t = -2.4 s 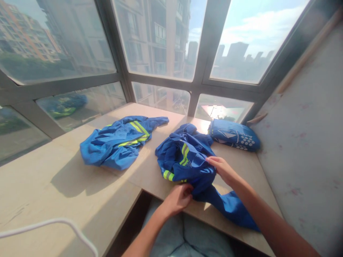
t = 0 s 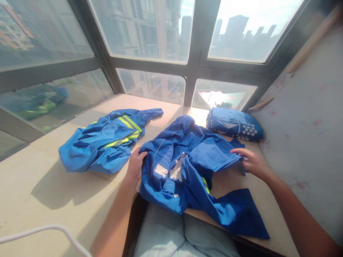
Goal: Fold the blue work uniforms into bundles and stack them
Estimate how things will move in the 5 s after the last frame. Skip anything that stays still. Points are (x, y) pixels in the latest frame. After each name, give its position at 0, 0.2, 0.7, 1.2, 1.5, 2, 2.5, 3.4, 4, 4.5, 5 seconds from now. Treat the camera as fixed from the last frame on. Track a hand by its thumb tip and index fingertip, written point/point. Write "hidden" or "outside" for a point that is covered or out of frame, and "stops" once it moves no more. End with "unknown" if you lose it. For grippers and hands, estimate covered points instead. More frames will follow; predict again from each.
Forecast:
blue work jacket with yellow reflective stripes: (189, 166) (190, 166) (192, 161) (193, 168) (188, 167) (185, 141) (185, 131) (183, 152) (184, 153) (186, 150) (186, 146)
left hand: (149, 152)/(149, 149) (147, 151)/(147, 147) (156, 152)/(158, 145) (165, 185)/(162, 183) (170, 166)/(173, 164) unknown
right hand: (237, 158)/(230, 154) (227, 155)/(218, 150) (155, 204)/(151, 178) (170, 150)/(157, 143) (170, 130)/(159, 121) (220, 61)/(208, 48) (238, 10)/outside (223, 118)/(220, 121) (221, 125)/(220, 125) (230, 120)/(229, 119) (238, 109)/(233, 111)

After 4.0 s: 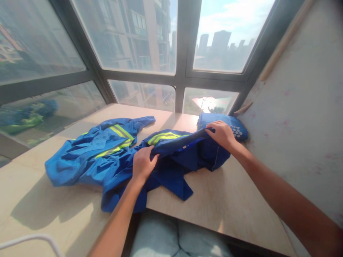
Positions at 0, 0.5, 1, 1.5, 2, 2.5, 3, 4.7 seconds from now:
blue work jacket with yellow reflective stripes: (174, 158) (175, 155) (173, 151) (173, 151) (173, 152) (172, 154) (171, 154) (169, 124)
left hand: (157, 154)/(155, 147) (150, 146)/(151, 145) (135, 129)/(138, 127) (136, 128)/(139, 126) (138, 133)/(142, 127) (138, 133)/(142, 126) (138, 133)/(142, 127) (140, 5)/outside
right hand: (207, 129)/(206, 129) (213, 124)/(213, 123) (216, 115)/(214, 116) (213, 114)/(215, 116) (210, 118)/(206, 117) (208, 129)/(204, 126) (206, 129)/(210, 129) outside

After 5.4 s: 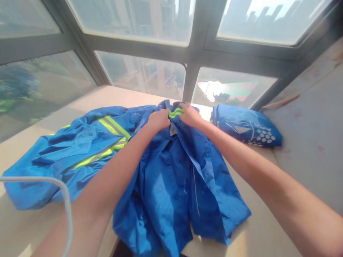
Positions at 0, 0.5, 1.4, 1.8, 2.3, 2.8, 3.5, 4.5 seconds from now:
blue work jacket with yellow reflective stripes: (176, 175) (177, 169) (181, 165) (185, 179) (183, 172) (183, 170) (184, 174) (184, 173)
left hand: (168, 121)/(169, 113) (172, 191)/(170, 175) (188, 238)/(187, 230) (182, 251)/(182, 244) (186, 239)/(183, 235) (188, 217)/(183, 217) (195, 230)/(187, 218) (194, 226)/(190, 219)
right hand: (181, 115)/(178, 105) (200, 190)/(198, 176) (211, 193)/(212, 198) (221, 210)/(212, 198) (189, 221)/(182, 219) (200, 215)/(195, 207) (197, 223)/(193, 216) (196, 226)/(191, 220)

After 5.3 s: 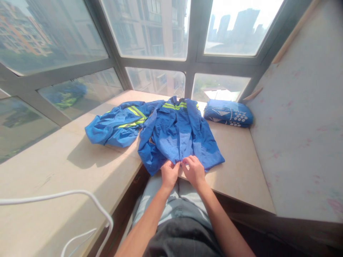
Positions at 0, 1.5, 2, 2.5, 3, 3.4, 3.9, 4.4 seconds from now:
right hand: (183, 162)/(182, 165) (184, 164)/(182, 166) (183, 164)/(182, 165) (182, 159)/(182, 163) (184, 160)/(181, 162) (183, 158)/(182, 161) stops

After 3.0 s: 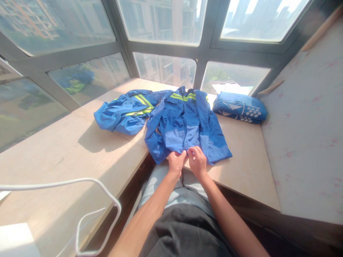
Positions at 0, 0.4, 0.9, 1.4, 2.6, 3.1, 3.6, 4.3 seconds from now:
left hand: (186, 151)/(184, 154) (186, 149)/(184, 154) (187, 148)/(187, 149) (186, 149)/(185, 150) (185, 141)/(186, 139) (184, 137)/(186, 136) (185, 134)/(187, 133) (185, 138)/(187, 138)
right hand: (190, 151)/(187, 153) (189, 149)/(188, 152) (189, 147)/(189, 148) (188, 147)/(188, 149) (188, 144)/(192, 142) (191, 138)/(191, 137) (189, 136)/(190, 135) (188, 136)/(188, 135)

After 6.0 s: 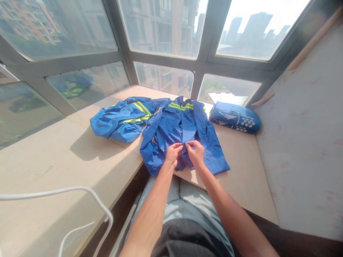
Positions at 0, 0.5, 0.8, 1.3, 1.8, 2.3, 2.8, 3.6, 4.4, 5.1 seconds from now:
left hand: (183, 147)/(183, 145) (182, 146)/(184, 145) (181, 136)/(185, 134) (182, 137)/(183, 136) (185, 132)/(184, 132) (183, 135)/(183, 134) (185, 133)/(184, 134) stops
right hand: (187, 144)/(186, 145) (195, 148)/(194, 149) (185, 136)/(186, 135) (189, 141)/(187, 139) (187, 132)/(187, 131) (184, 136)/(184, 133) (186, 136)/(184, 135) (187, 134)/(187, 133) stops

